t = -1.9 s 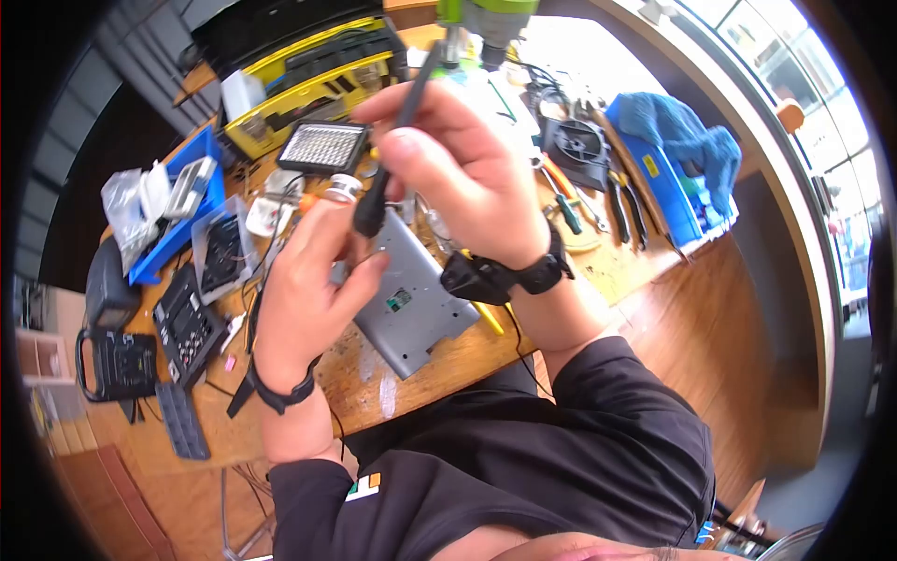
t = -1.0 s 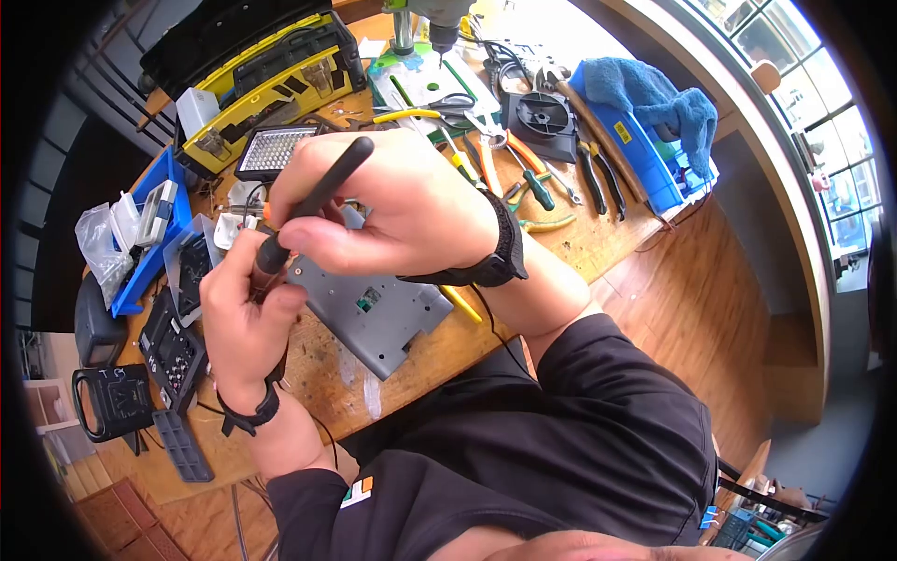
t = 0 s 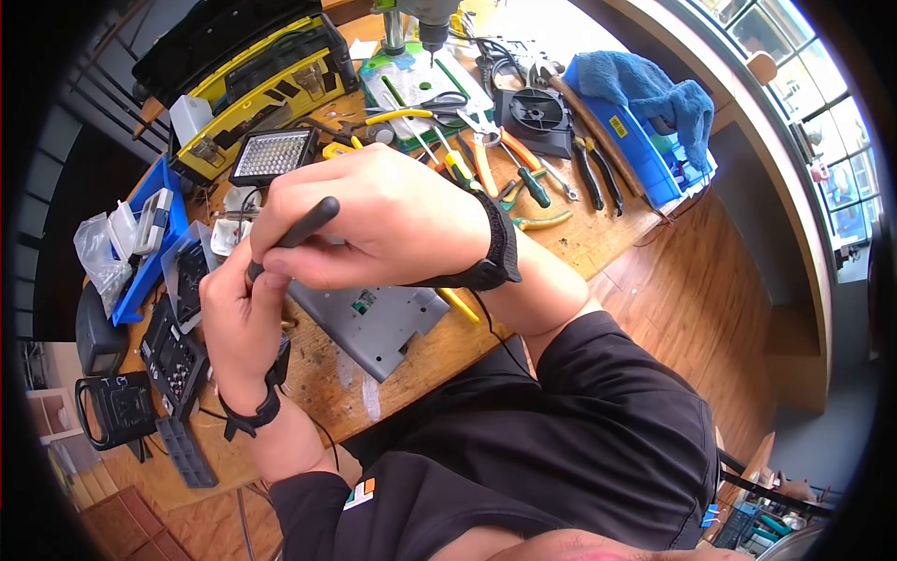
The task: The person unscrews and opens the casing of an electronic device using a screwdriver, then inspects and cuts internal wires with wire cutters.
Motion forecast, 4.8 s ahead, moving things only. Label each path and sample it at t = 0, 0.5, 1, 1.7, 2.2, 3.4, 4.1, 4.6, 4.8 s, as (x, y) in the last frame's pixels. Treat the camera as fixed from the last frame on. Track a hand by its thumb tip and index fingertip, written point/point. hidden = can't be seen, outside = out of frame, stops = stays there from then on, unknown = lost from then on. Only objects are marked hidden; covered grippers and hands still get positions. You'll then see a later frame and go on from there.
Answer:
black rod-shaped tool with metal tip: (266, 262) (148, 273) (180, 252) hidden hidden hidden hidden hidden hidden
left hand: (285, 255)/(276, 227) (164, 289)/(202, 255) (184, 307)/(220, 246) (259, 414)/(238, 341) (191, 472)/(166, 389) (290, 424)/(267, 358) (268, 429)/(241, 362) (275, 425)/(247, 359) (276, 426)/(249, 360)
right hand: (281, 269)/(269, 253) (270, 288)/(256, 235) (261, 314)/(238, 272) (360, 125)/(380, 113) (381, 116)/(375, 99) (609, 145)/(614, 144) (572, 126)/(580, 121) (553, 177)/(558, 173) (558, 173)/(562, 171)

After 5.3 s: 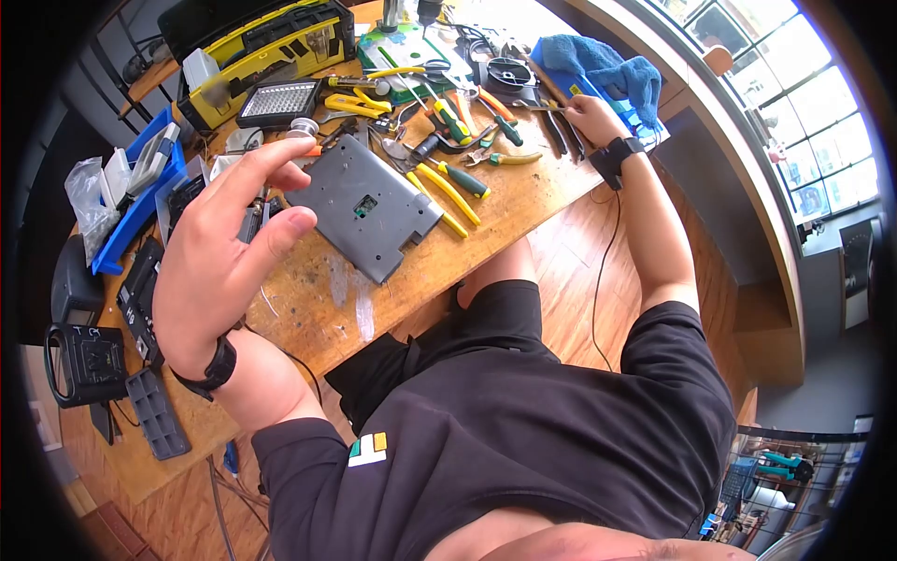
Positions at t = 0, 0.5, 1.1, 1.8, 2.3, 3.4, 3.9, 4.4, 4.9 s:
silver combination wrench: (544, 108) (553, 94) (460, 121) (386, 154) (379, 149) (339, 173) (338, 176) (334, 172) (414, 114)
left hand: (309, 217)/(306, 145) (348, 234)/(352, 159) (319, 333)/(305, 298) (294, 370)/(288, 355) (292, 345)/(289, 334) (298, 346)/(297, 342) (350, 311)/(339, 304) (324, 340)/(319, 338) (291, 361)/(294, 356)
right hand: (566, 110)/(569, 111) (581, 106)/(581, 106) (497, 129)/(494, 132) (417, 146)/(420, 156) (412, 140)/(411, 150) (369, 163)/(376, 178) (368, 170)/(379, 168) (367, 165)/(380, 167) (458, 113)/(443, 117)

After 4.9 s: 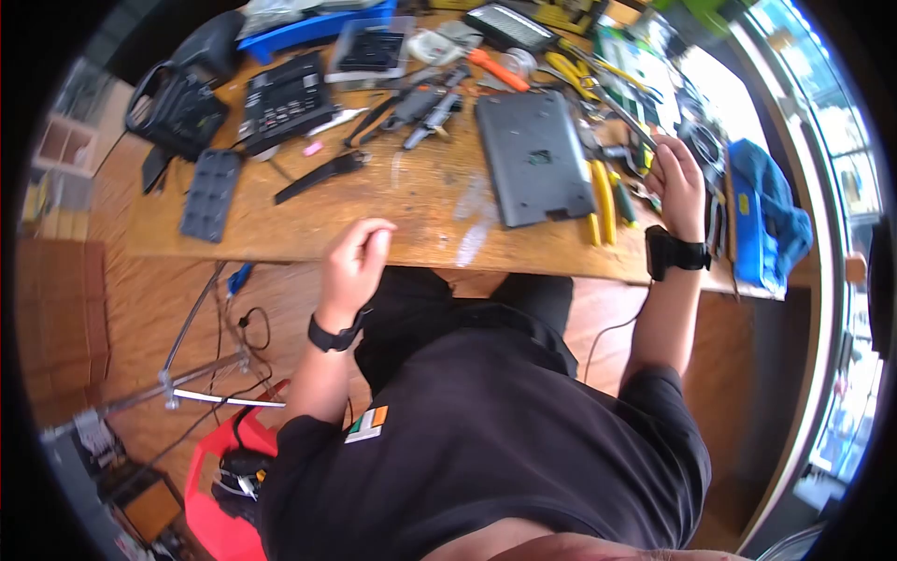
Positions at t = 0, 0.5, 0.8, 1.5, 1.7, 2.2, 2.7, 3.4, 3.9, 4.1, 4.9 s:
silver combination wrench: (628, 119) (658, 175) (629, 132) hidden hidden hidden hidden hidden hidden hidden hidden
green and yellow screwdriver: (618, 194) (618, 194) (618, 194) (618, 194) (618, 194) (636, 194) (722, 197) (638, 56) (576, 63) stops
left hand: (383, 232)/(389, 229) (397, 208)/(412, 210) (399, 216)/(405, 197) (412, 228)/(417, 216) (415, 227)/(420, 216) (416, 219)/(417, 229) (466, 257)/(462, 249) (585, 246)/(577, 233) (579, 238)/(576, 222) stops
right hand: (662, 145)/(648, 139) (676, 187)/(668, 175) (644, 146)/(640, 133) (630, 183)/(639, 172) (624, 204)/(633, 195) (637, 204)/(646, 192) (741, 197)/(750, 192) (653, 16)/(654, 18) (585, 39)/(583, 38) (581, 40)/(582, 39) (577, 40)/(579, 38)

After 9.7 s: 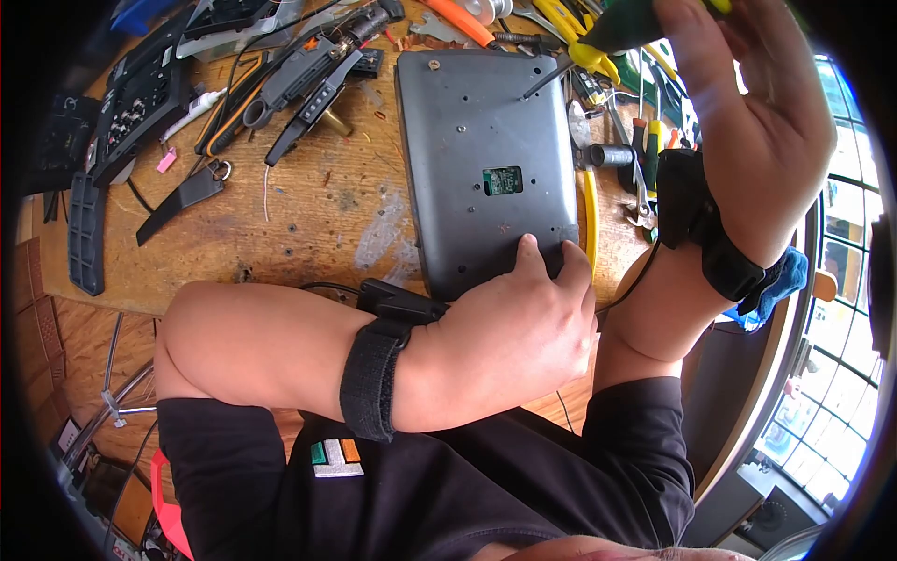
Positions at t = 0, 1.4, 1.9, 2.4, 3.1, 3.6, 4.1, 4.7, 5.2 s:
green and yellow screwdriver: (619, 28) (640, 40) (639, 46) (654, 47) (665, 41) (657, 42) (656, 40) (653, 43) (643, 44)
right hand: (681, 11)/outside (719, 30)/outside (684, 41)/outside unknown

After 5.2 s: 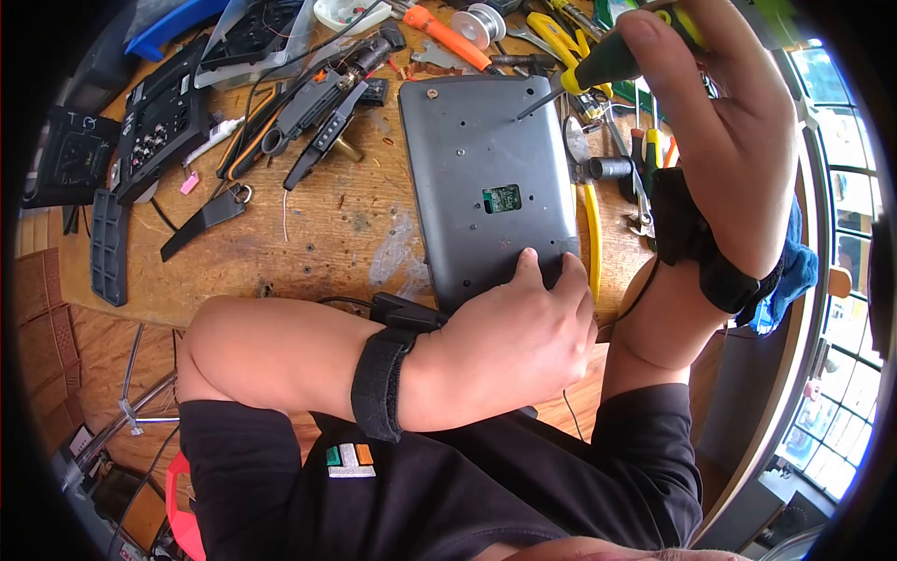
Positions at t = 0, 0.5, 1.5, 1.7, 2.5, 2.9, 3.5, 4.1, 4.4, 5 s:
green and yellow screwdriver: (607, 60) (645, 57) (654, 55) (646, 70) (631, 58) (614, 74) (805, 426) (792, 356) (801, 399) (600, 65)
left hand: (554, 340)/(554, 313) (553, 349)/(555, 311) (553, 364)/(561, 320) unknown
right hand: (648, 39)/outside (675, 40)/outside (666, 37)/outside (655, 37)/outside (643, 66)/(637, 9) (613, 101)/(614, 61) (708, 555)/(807, 439) (714, 467)/(809, 364) (738, 382)/(819, 284) (532, 85)/(572, 18)

